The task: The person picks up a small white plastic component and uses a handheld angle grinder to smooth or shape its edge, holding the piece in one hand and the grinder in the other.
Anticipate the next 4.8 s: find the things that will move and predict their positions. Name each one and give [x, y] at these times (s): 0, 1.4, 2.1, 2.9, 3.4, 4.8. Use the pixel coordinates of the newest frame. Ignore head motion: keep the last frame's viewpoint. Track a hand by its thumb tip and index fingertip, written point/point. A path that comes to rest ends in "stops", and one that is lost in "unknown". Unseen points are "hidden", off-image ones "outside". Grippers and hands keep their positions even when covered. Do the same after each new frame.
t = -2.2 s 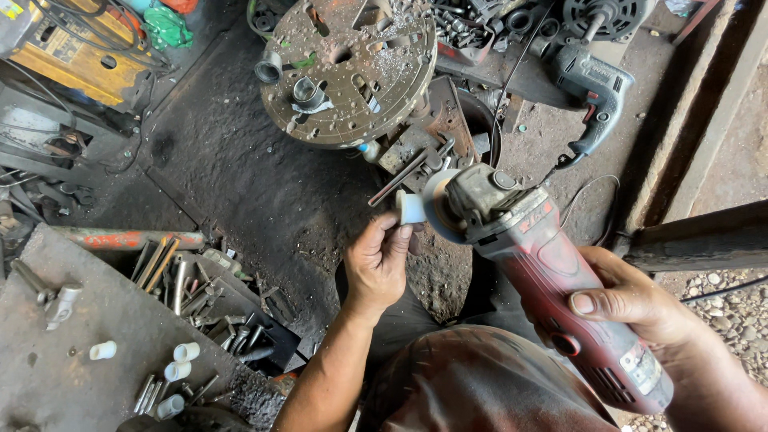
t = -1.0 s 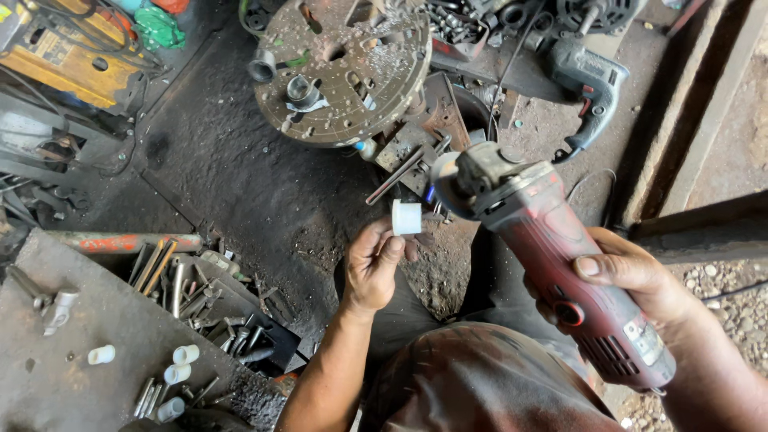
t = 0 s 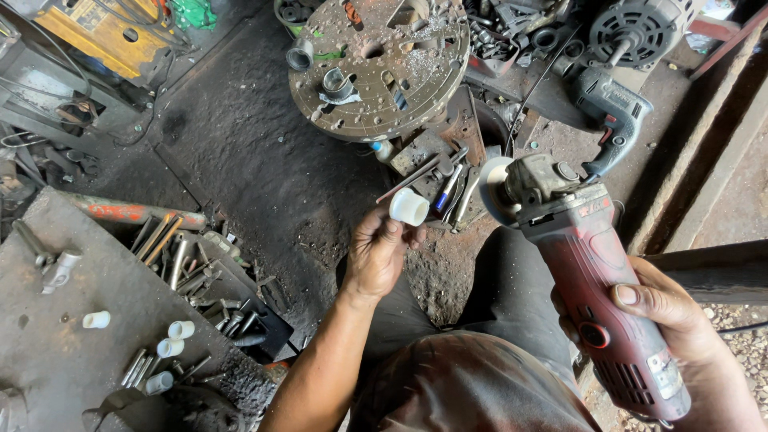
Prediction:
white plastic flanged bushing: [409, 208] [433, 220] stops
red angle grinder: [590, 282] [558, 294] [567, 293] [560, 296] stops
left hand: [395, 225]/[408, 208] [433, 238]/[439, 228] [429, 235]/[436, 221] [435, 233]/[436, 220] [434, 231]/[436, 219] [436, 236]/[443, 221]
right hand: [623, 295]/[569, 281] [582, 340]/[539, 311] [588, 335]/[547, 298] [576, 340]/[538, 302] [572, 339]/[538, 303] [571, 337]/[529, 292]

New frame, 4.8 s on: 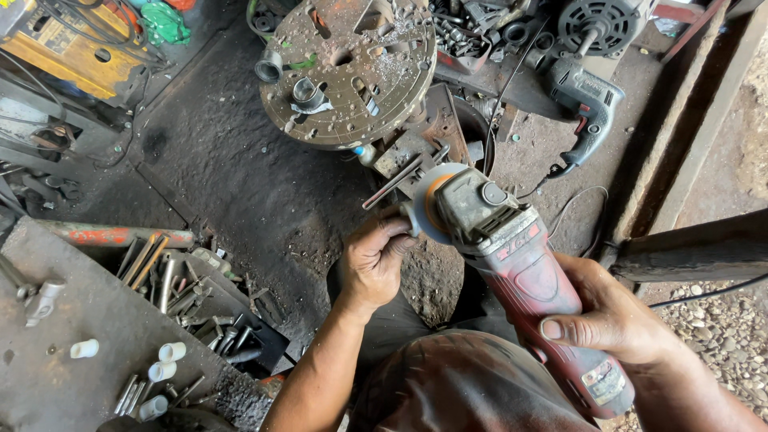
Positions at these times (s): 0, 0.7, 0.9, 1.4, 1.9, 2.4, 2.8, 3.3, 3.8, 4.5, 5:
white plastic flanged bushing: [412, 217] [388, 214] [385, 214] [395, 205] [404, 213] [406, 211] [402, 199] [410, 210] stops
red angle grinder: [533, 288] [572, 266] [568, 267] [542, 277] [525, 282] [529, 280] [536, 277] [531, 282] stops
left hand: [413, 238]/[419, 222] [391, 233]/[387, 216] [388, 232]/[384, 217] [392, 229]/[390, 211] [406, 236]/[405, 220] [404, 233]/[406, 218] [405, 227]/[406, 204] [413, 235]/[417, 218] stops
right hand: [548, 330]/[508, 287] [585, 299]/[562, 273] [579, 301]/[556, 283] [564, 321]/[526, 276] [544, 325]/[508, 281] [546, 324]/[517, 291] [553, 321]/[524, 285] [548, 327]/[514, 287] [548, 327]/[522, 295] [549, 327]/[515, 287] [549, 330]/[519, 296]

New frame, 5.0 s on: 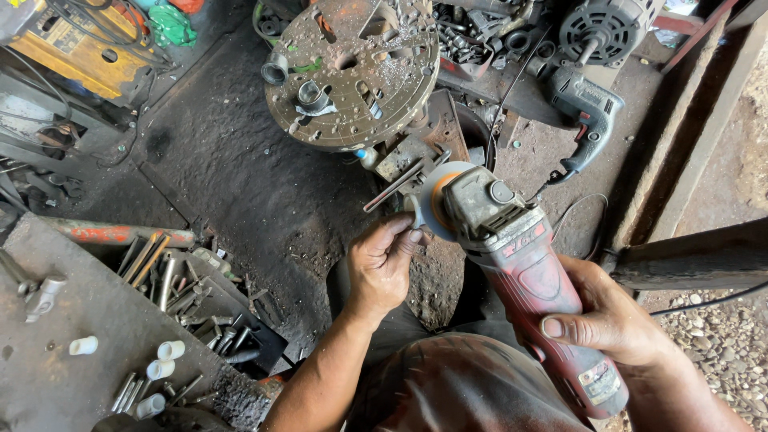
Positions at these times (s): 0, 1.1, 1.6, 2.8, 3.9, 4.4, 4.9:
right hand: [546, 330]/[517, 297] [544, 325]/[516, 287] [550, 320]/[526, 289] [547, 325]/[516, 283] [542, 325]/[512, 284] [546, 315]/[525, 283] [541, 318]/[521, 288]

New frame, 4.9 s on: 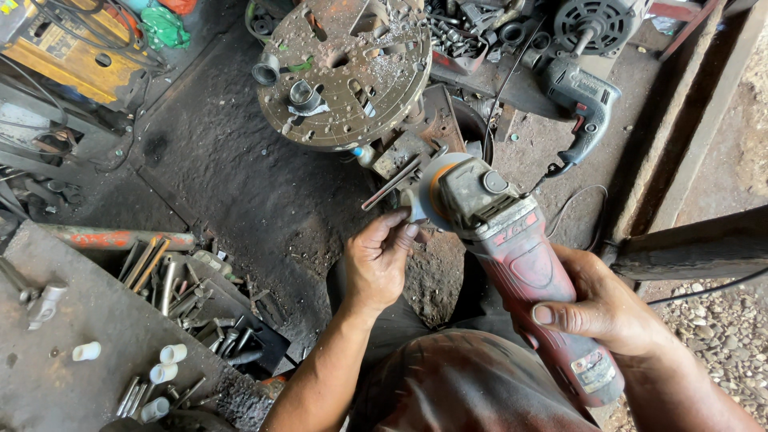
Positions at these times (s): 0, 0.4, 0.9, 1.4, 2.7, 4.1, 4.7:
red angle grinder: [524, 275] [536, 271] [532, 277] [534, 273] [533, 278] [556, 270] [546, 272]
left hand: [416, 231]/[419, 213] [406, 226]/[411, 211] [413, 226]/[418, 213] [414, 230]/[417, 214] [416, 232]/[418, 217] [405, 219]/[412, 213] [408, 222]/[411, 212]
right hand: [536, 316]/[517, 285] [549, 313]/[527, 281] [550, 316]/[520, 286] [549, 312]/[521, 283] [553, 319]/[520, 292] [583, 313]/[541, 282] [567, 313]/[534, 284]

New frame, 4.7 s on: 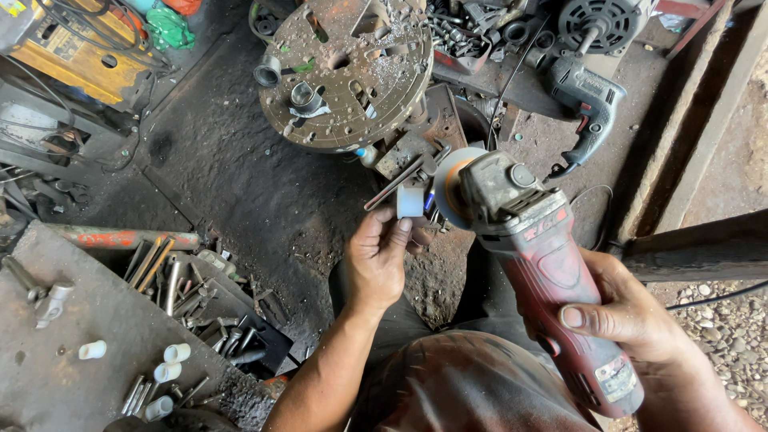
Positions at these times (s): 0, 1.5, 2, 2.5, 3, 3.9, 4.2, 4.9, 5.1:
white plastic flanged bushing: [410, 202] [345, 141] [310, 96] [315, 102] [337, 113] [342, 111] [346, 109] stops
red angle grinder: [547, 276] [510, 255] [488, 221] [463, 226] [453, 205] [456, 204] [457, 199] [464, 200] [463, 198]
left hand: [408, 225]/[411, 214] [344, 163]/[345, 151] [329, 125]/[309, 86] [325, 129]/[319, 111] [341, 139]/[332, 121] [350, 137]/[346, 121] [352, 134]/[350, 116] [347, 127]/[344, 107] [348, 131]/[347, 112]
right hand: [568, 318]/[535, 288] [523, 282]/[495, 265] [505, 245]/[481, 221] [473, 264]/[452, 231] [462, 244]/[451, 209] [465, 242]/[456, 210] [469, 237]/[454, 203] [475, 236]/[461, 203] [473, 234]/[460, 204]

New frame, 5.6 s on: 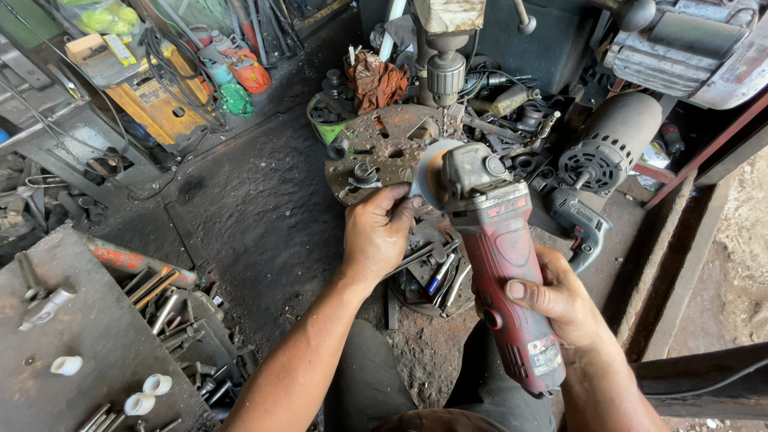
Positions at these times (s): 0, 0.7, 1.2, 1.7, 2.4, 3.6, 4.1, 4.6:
white plastic flanged bushing: [416, 185] [405, 184] [409, 191] [411, 194] [409, 200] [399, 198] [412, 204] [424, 215]
red angle grinder: [500, 262] [539, 283] [544, 288] [550, 289] [549, 292] [554, 302] [554, 303] [535, 310]
left hand: [417, 201]/[418, 190] [405, 204]/[407, 192] [398, 197]/[406, 194] [397, 199]/[404, 192] [401, 207]/[407, 202] [397, 216]/[400, 203] [409, 224]/[406, 208] [423, 236]/[416, 220]
right hand: [512, 289]/[493, 272] [553, 309]/[518, 294] [557, 314]/[525, 304] [562, 315]/[530, 304] [562, 321]/[532, 308] [568, 325]/[533, 313] [576, 348]/[540, 332] [561, 353]/[520, 321]

